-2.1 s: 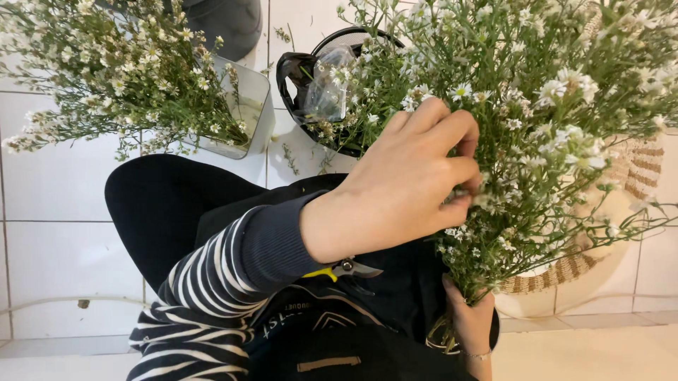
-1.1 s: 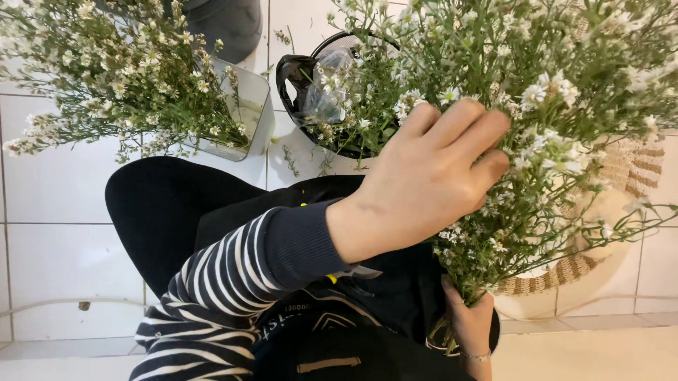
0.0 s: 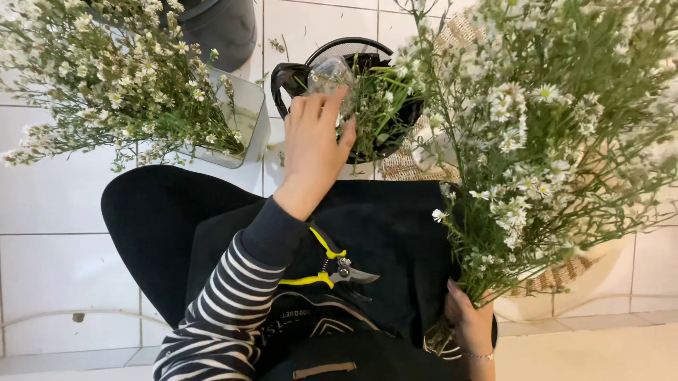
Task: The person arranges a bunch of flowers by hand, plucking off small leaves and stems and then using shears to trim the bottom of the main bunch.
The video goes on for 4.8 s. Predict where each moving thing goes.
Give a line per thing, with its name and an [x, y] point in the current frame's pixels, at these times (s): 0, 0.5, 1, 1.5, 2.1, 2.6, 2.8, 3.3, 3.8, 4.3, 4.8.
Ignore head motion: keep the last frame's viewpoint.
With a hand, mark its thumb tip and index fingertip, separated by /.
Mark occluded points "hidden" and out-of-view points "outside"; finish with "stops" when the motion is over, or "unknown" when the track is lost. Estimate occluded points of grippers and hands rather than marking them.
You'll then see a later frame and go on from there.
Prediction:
large bunch of white daisy-like flowers: [540, 143] [534, 141] [525, 147] [518, 146] [513, 147] [511, 147] [511, 147] [510, 147] [512, 146] [518, 145] [540, 144]
left hand: [347, 122]/[343, 89] [481, 208]/[479, 200] [454, 197]/[478, 211] [459, 208]/[457, 218] [445, 187]/[458, 195] [439, 186]/[437, 194] [463, 199]/[434, 202] [435, 188]/[460, 186] [440, 198]/[439, 203] [431, 174]/[439, 185] [349, 99]/[348, 98]
right hand: [448, 285]/[467, 293] [445, 282]/[453, 271] [445, 282]/[451, 271] [444, 282]/[450, 271] [443, 284]/[451, 275] [443, 283]/[451, 274] [443, 282]/[450, 273] [443, 283]/[450, 272] [443, 283]/[448, 275] [444, 282]/[445, 283] [449, 285]/[467, 298]

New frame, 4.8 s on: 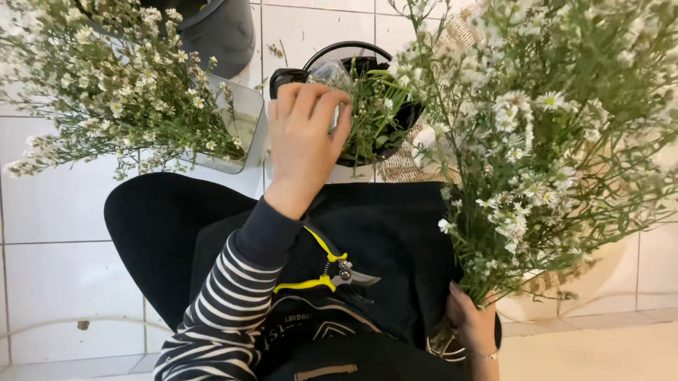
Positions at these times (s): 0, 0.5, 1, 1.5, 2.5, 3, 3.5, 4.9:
large bunch of white daisy-like flowers: [538, 143] [540, 145] [533, 146] [531, 145] [530, 146] [531, 148] [525, 143] [490, 136]
left hand: [346, 103]/[345, 102] [352, 87]/[349, 89] [480, 75]/[480, 74] [504, 58]/[492, 48] [465, 68]/[462, 60] [463, 38]/[473, 53] [359, 41]/[355, 37] outside/[393, 20]
right hand: [450, 286]/[469, 298] [448, 285]/[463, 289] [452, 284]/[460, 277] [453, 286]/[468, 279] [452, 286]/[464, 275] [451, 284]/[462, 274] [450, 284]/[454, 279] [447, 292]/[454, 303]

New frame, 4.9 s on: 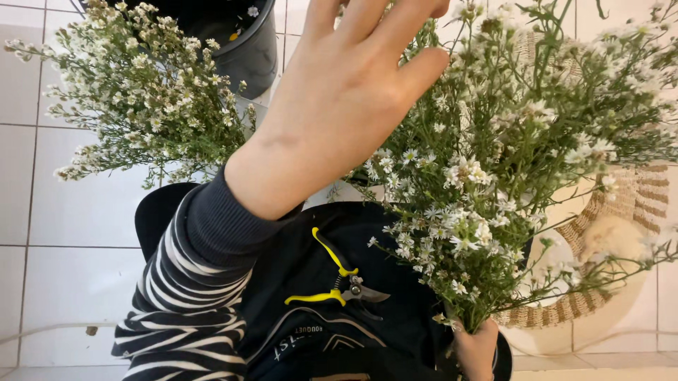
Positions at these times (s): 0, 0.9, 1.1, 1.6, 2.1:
large bunch of white daisy-like flowers: [498, 164] [503, 167] [508, 166] [527, 161] [524, 172]
left hand: [392, 45]/[409, 66] [454, 51]/[446, 66] [437, 9]/[430, 60] [361, 108]/[363, 96] [539, 111]/[543, 86]
right hand: [454, 317]/[461, 329] [453, 311]/[451, 314] [460, 318]/[453, 311] [462, 303]/[475, 299] [454, 308]/[458, 302]

